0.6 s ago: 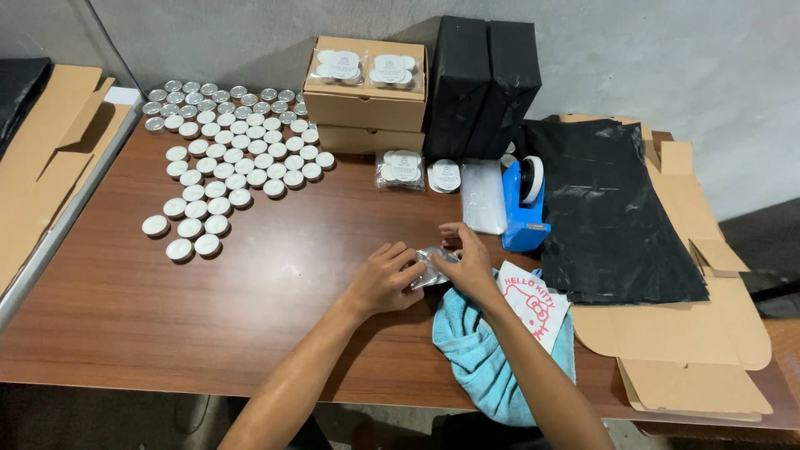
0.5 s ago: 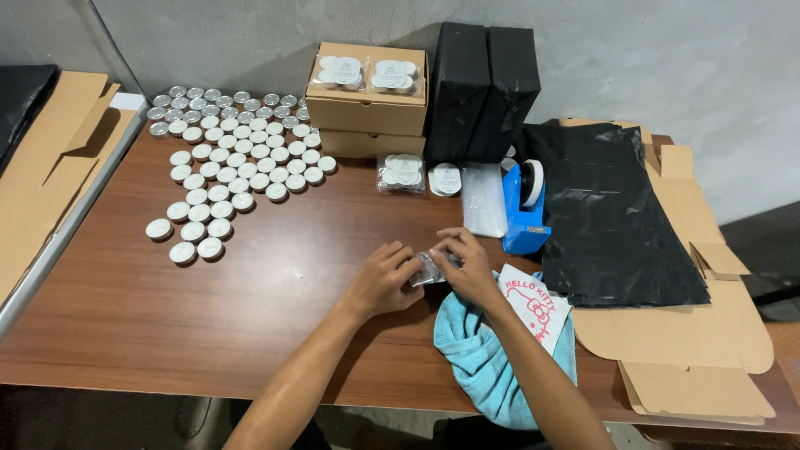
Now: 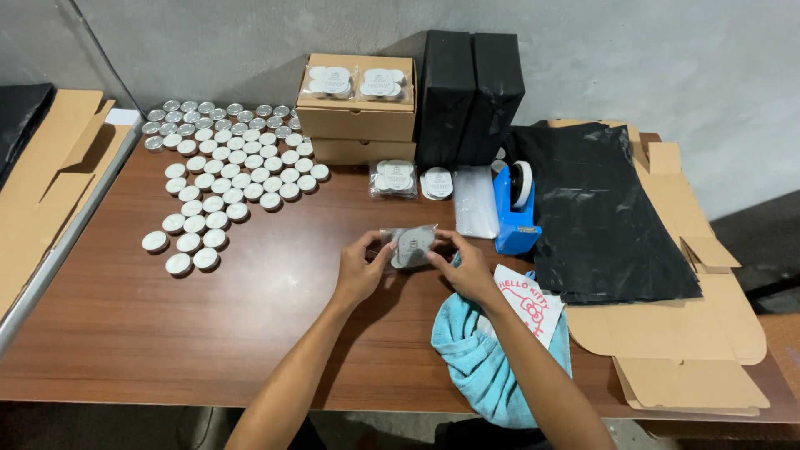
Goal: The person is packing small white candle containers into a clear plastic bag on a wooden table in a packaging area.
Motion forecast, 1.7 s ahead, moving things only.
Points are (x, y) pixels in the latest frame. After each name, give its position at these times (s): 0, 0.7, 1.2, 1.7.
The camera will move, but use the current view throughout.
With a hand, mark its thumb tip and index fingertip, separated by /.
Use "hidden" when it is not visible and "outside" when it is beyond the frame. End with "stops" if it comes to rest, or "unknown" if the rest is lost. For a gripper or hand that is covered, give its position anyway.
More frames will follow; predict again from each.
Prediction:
clear plastic bag of white candles: (410, 246) (398, 223) (392, 171) (397, 173)
left hand: (394, 245)/(393, 237) (385, 226)/(380, 215) (380, 171)/(369, 170) (377, 172)/(359, 169)

